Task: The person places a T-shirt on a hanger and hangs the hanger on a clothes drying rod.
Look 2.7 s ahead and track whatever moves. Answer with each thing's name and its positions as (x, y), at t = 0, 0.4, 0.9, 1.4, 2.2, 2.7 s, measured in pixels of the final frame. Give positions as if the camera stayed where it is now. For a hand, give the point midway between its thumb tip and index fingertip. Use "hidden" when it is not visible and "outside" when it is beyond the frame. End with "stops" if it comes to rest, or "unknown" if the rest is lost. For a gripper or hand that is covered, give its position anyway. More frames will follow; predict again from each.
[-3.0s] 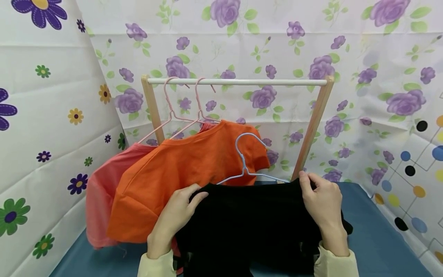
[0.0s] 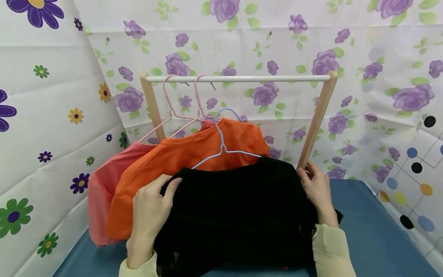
black T-shirt on a blue hanger: (234, 212) (232, 207) (227, 198) (218, 187) (229, 179) hidden
left hand: (178, 180) (176, 169) (169, 154) (152, 144) (171, 126) unknown

